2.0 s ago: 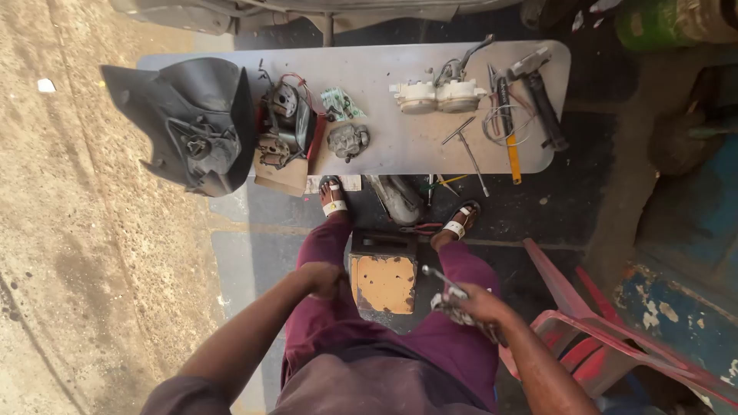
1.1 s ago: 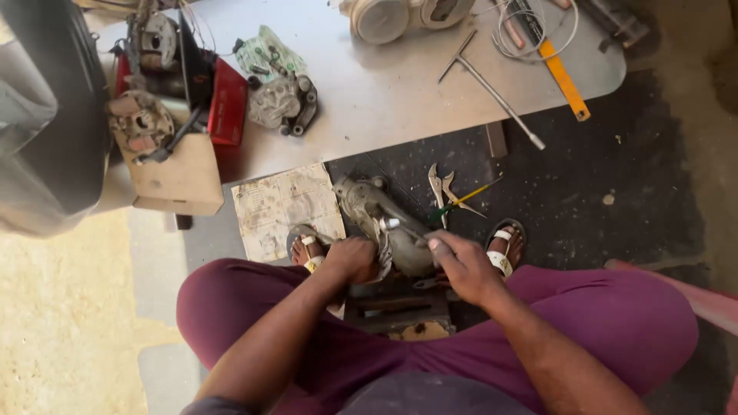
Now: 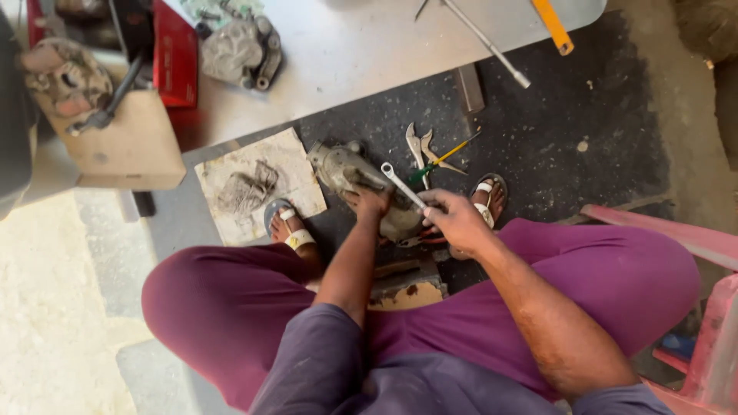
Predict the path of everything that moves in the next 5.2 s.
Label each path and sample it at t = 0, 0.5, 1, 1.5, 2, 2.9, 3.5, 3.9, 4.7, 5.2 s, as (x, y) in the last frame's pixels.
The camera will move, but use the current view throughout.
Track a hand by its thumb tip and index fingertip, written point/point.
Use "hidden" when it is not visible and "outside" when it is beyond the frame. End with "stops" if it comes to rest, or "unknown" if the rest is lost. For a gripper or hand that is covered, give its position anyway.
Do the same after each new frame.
silver ring spanner: (415, 198) (417, 186) (379, 183) (374, 182) (377, 190) (382, 192) (385, 192) (391, 194) (390, 177) (364, 165)
left hand: (394, 185)/(350, 185) (386, 202)/(341, 187) (385, 215)/(348, 185) (393, 205)/(345, 184) (392, 210)/(344, 188) stops
right hand: (427, 209)/(418, 197) (418, 207)/(418, 189) (388, 192)/(386, 188) (384, 198)/(380, 185) (353, 170)/(370, 144) (383, 194)/(392, 195) (392, 199)/(395, 197) (395, 203)/(403, 206) (398, 182)/(402, 181) (375, 160)/(378, 157)

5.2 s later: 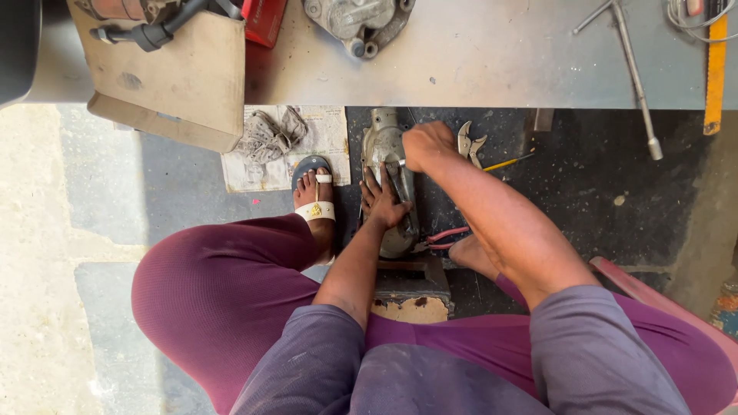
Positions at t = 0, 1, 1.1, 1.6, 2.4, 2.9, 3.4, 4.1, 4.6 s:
silver ring spanner: (408, 159) (433, 182) (434, 194) (424, 203) (448, 164) (431, 164) (436, 161) (427, 203) (445, 177)
long grey metal engine cover: (390, 181) (403, 189) stops
left hand: (411, 206)/(380, 162) (419, 213)/(399, 163) (420, 217)/(400, 163) (423, 217)/(404, 162) (421, 219)/(402, 163) stops
right hand: (423, 158)/(425, 154) (437, 196)/(439, 190) (436, 210)/(440, 204) (421, 221)/(426, 215) (461, 168)/(466, 168) (442, 155)/(447, 137) (443, 154)/(448, 157) (422, 209)/(430, 201) (450, 179)/(455, 178)

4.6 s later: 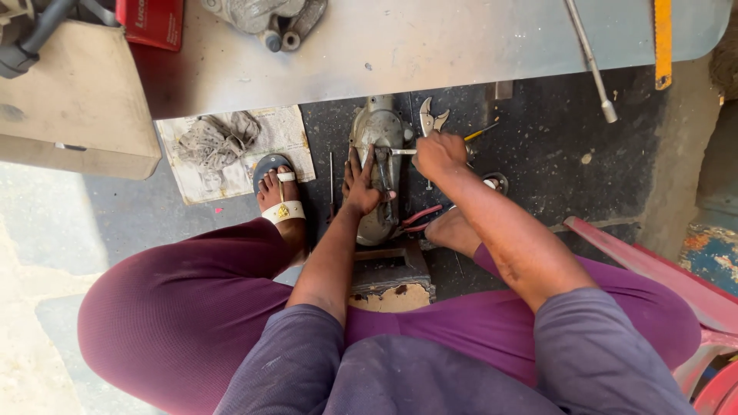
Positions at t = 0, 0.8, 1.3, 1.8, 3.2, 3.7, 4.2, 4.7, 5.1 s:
silver ring spanner: (415, 151) (389, 128) (390, 113) (397, 178) (382, 138) (392, 179) (456, 163) stops
right hand: (421, 152)/(426, 151) (399, 121)/(395, 112) (385, 91)/(384, 83) (407, 177)/(411, 170) (407, 138)/(412, 134) (406, 172)/(407, 172) (395, 149)/(394, 133) (391, 151)/(387, 132) (393, 146)/(391, 125)

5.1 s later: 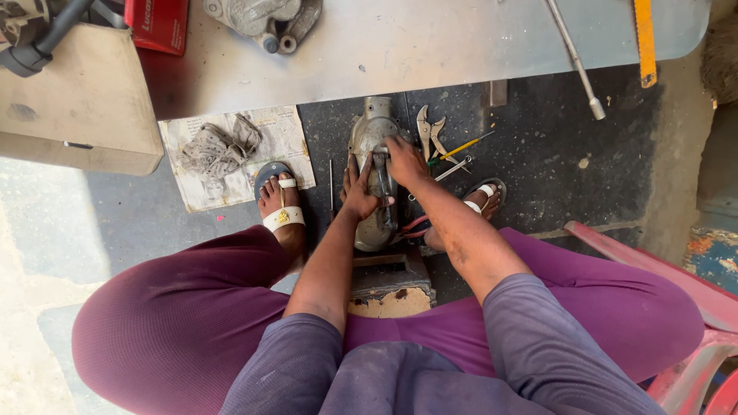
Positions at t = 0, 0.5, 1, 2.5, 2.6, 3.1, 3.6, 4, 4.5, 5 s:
long grey metal engine cover: (374, 173) (376, 172) (374, 174) (381, 173) (380, 173) (384, 167) (383, 164) stops
metal kick-start lever: (383, 181) (383, 181) (383, 181) (386, 188) (385, 188) (395, 175) (394, 171) stops
left hand: (396, 206)/(371, 151) (396, 205)/(371, 151) (395, 206)/(369, 152) (387, 168)/(371, 147) (387, 169)/(371, 148) (380, 184)/(379, 146) (393, 188)/(368, 138) stops
right hand: (390, 158)/(388, 137) (391, 172)/(385, 149) (389, 171)/(386, 143) (436, 119)/(439, 118) (401, 176)/(406, 165) (388, 200)/(406, 184) (392, 188)/(403, 180) stops

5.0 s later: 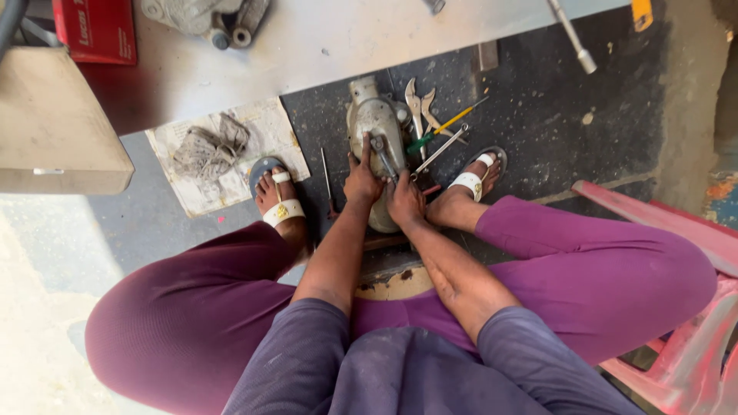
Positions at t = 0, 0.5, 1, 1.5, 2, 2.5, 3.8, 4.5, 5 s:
long grey metal engine cover: (376, 153) (375, 155) (377, 153) (377, 156) (375, 154) (381, 161) (360, 161) (369, 154) (369, 154)
metal kick-start lever: (386, 161) (386, 164) (388, 164) (388, 166) (374, 152) (458, 168) (489, 198) (435, 172) (406, 141)
left hand: (386, 183)/(363, 135) (387, 184)/(363, 135) (388, 186)/(364, 136) (389, 184)/(364, 135) (378, 173)/(368, 141) (392, 178)/(348, 137) (345, 176)/(343, 173) (380, 191)/(339, 170) (380, 205)/(354, 157)
right hand: (388, 180)/(400, 174) (388, 183)/(398, 173) (392, 182)/(400, 174) (390, 185)/(401, 175) (377, 172)/(389, 159) (459, 177)/(459, 178) (476, 225)/(485, 195) (437, 182)/(442, 167) (399, 160)/(420, 147)

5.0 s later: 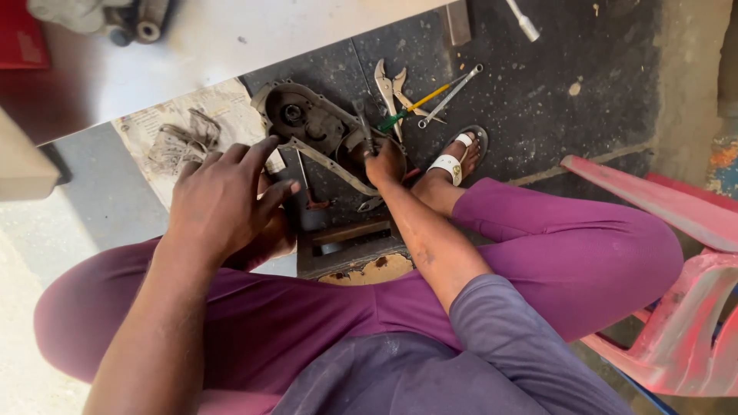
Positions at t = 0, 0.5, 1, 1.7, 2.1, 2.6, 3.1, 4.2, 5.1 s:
metal kick-start lever: (367, 129) (356, 159) (356, 159) (356, 159) (356, 159) hidden hidden hidden hidden
short steel bolt: hidden hidden hidden (355, 27) (367, 126) (379, 202) (368, 220) (370, 215) (369, 222)
grey metal brake caliper: (104, 14) (104, 14) (104, 14) outside (303, 139) (321, 235) (322, 241) (328, 228) (330, 224)
left hand: (292, 184)/(268, 138) (294, 188)/(279, 131) (294, 171)/(272, 126) (184, 39)/outside (278, 190)/(276, 133) (268, 275)/(295, 205) (295, 282)/(298, 208) (318, 259)/(292, 205) (332, 253)/(295, 205)
right hand: (368, 150)/(387, 135) (418, 117)/(419, 115) (377, 81)/(387, 96) (355, 65)/(345, 33) (382, 174)/(380, 154) (377, 261)/(373, 245) (379, 267)/(351, 264) (355, 241)/(386, 225) (363, 256)/(360, 242)

